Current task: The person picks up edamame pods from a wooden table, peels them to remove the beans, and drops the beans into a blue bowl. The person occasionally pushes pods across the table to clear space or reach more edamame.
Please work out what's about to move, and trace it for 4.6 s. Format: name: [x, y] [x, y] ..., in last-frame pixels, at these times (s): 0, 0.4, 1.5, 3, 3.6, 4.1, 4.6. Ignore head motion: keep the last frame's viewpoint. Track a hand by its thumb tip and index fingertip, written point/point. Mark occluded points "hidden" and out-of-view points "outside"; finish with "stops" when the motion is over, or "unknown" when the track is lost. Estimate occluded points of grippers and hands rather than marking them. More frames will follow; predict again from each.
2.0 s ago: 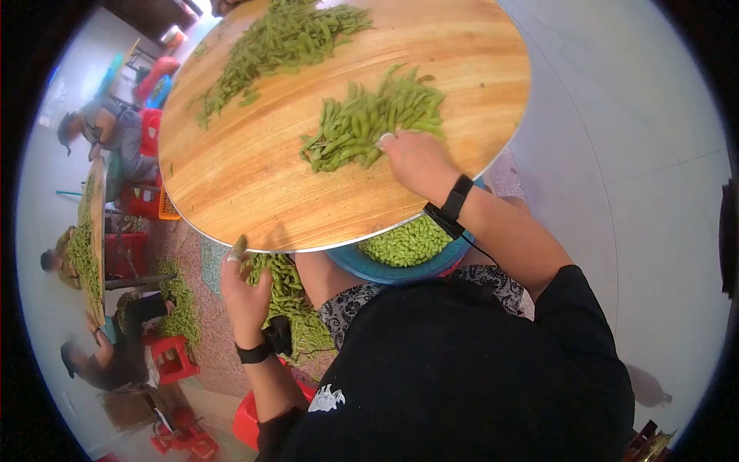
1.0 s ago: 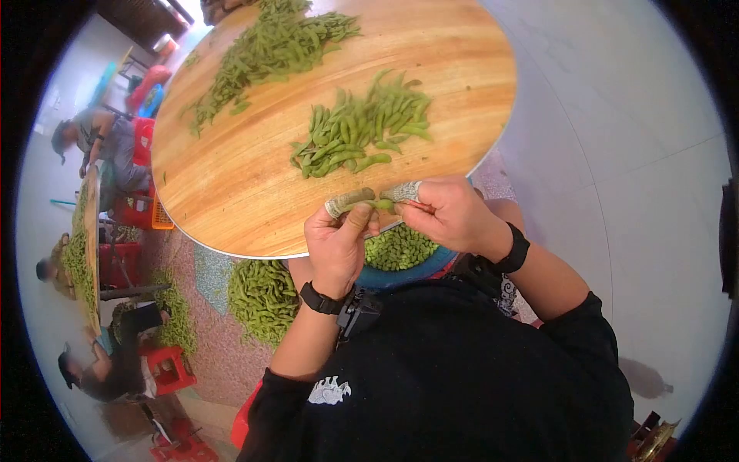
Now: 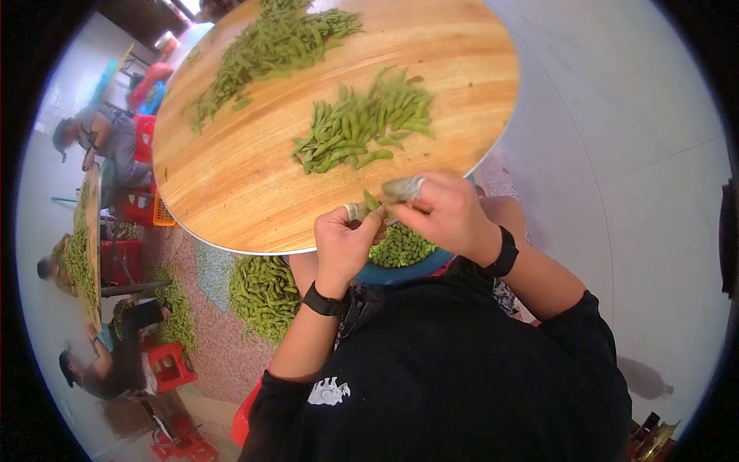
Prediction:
small red-handled knife: [413, 204] [406, 208] [403, 211] [394, 212] [394, 211] [399, 198] [391, 215]
green edamame pod: [372, 202] [381, 213] [375, 212] [372, 212] [359, 218] [371, 215] [364, 228]
left hand: [380, 211]/[380, 217] [377, 222]/[371, 228] [363, 209]/[366, 202] [359, 216]/[357, 205] [337, 219]/[347, 203] [361, 218]/[364, 206] [360, 234]/[357, 225]
right hand: [396, 208]/[405, 198] [397, 225]/[397, 202] [399, 215]/[402, 211] [378, 226]/[391, 214] [377, 225]/[390, 211] [381, 211]/[387, 200] [370, 235]/[379, 222]

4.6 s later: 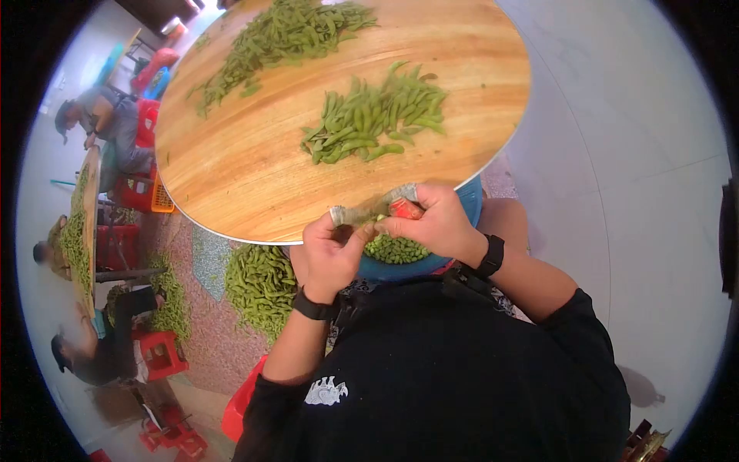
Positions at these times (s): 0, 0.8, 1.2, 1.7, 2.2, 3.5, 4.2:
small red-handled knife: [404, 209] [405, 181] [430, 192] [435, 219] [437, 198] [419, 216] hidden
green edamame pod: [386, 150] [382, 177] [392, 181] [394, 207] [393, 193] [334, 223] hidden
left hand: [372, 226]/[369, 218] [362, 178]/[368, 165] [364, 179]/[372, 169] [370, 204]/[380, 190] [401, 201]/[403, 194] [333, 235]/[330, 234] [385, 213]/[382, 194]
right hand: [382, 228]/[391, 215] [394, 183]/[406, 175] [420, 194]/[436, 195] [419, 200]/[422, 217] [430, 197]/[443, 202] [412, 222]/[411, 210] [424, 132]/[423, 127]

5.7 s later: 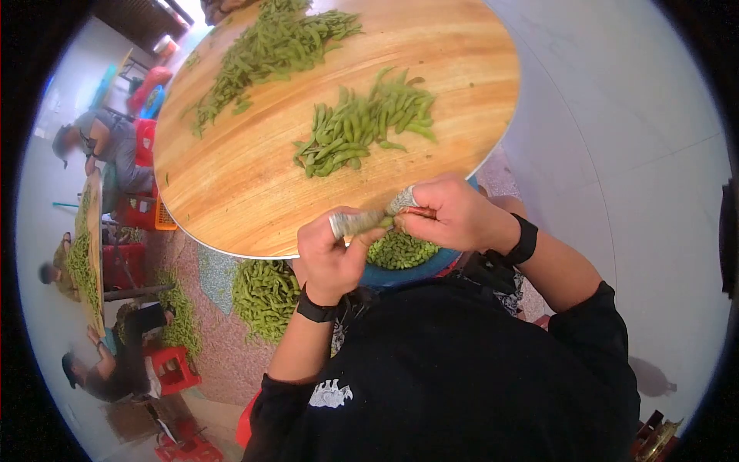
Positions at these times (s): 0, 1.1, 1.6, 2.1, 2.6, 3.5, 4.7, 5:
small red-handled knife: [418, 211] hidden [400, 170] [388, 191] [391, 193] [386, 179] [402, 182] [408, 203]
green edamame pod: [393, 146] [393, 146] [373, 178] [354, 198] [355, 195] [346, 183] [364, 192] [377, 210]
left hand: [377, 228]/[372, 218] [263, 298]/[255, 280] [366, 207]/[356, 179] [349, 200]/[348, 193] [340, 192]/[345, 185] [332, 180]/[334, 172] [355, 194]/[362, 185] [370, 217]/[380, 214]
right hand: [407, 221]/[414, 218] [402, 183]/[405, 175] [373, 162]/[381, 176] [369, 204]/[382, 216] [381, 198]/[399, 198] [376, 189]/[390, 184] [385, 190]/[396, 178] [399, 217]/[419, 208]

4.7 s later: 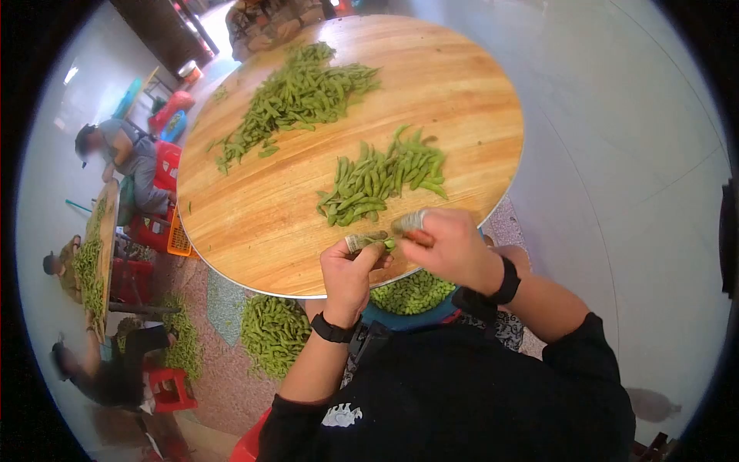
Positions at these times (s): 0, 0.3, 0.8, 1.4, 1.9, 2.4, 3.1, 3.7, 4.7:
small red-handled knife: [417, 237] [421, 255] [421, 242] [420, 224] [426, 247] [429, 253] [433, 272] hidden [446, 190]
green edamame pod: [385, 244] [394, 259] hidden hidden hidden hidden hidden hidden hidden
green edamame pod: hidden hidden [416, 178] [386, 234] [383, 240] [388, 260] [402, 256] [397, 264] hidden
left hand: [376, 245]/[382, 238] [387, 265]/[396, 263] [265, 311]/[252, 285] [366, 230]/[369, 223] [358, 237]/[363, 224] [370, 259]/[373, 248] [396, 262]/[401, 265] [395, 272]/[391, 274] [332, 288]/[328, 269]
right hand: [403, 243]/[412, 233] [412, 266]/[430, 259] [426, 184]/[430, 178] [403, 231]/[411, 242] [417, 250]/[413, 243] [420, 259]/[434, 258] [423, 262]/[425, 268] [409, 271]/[405, 254] [443, 196]/[450, 189]

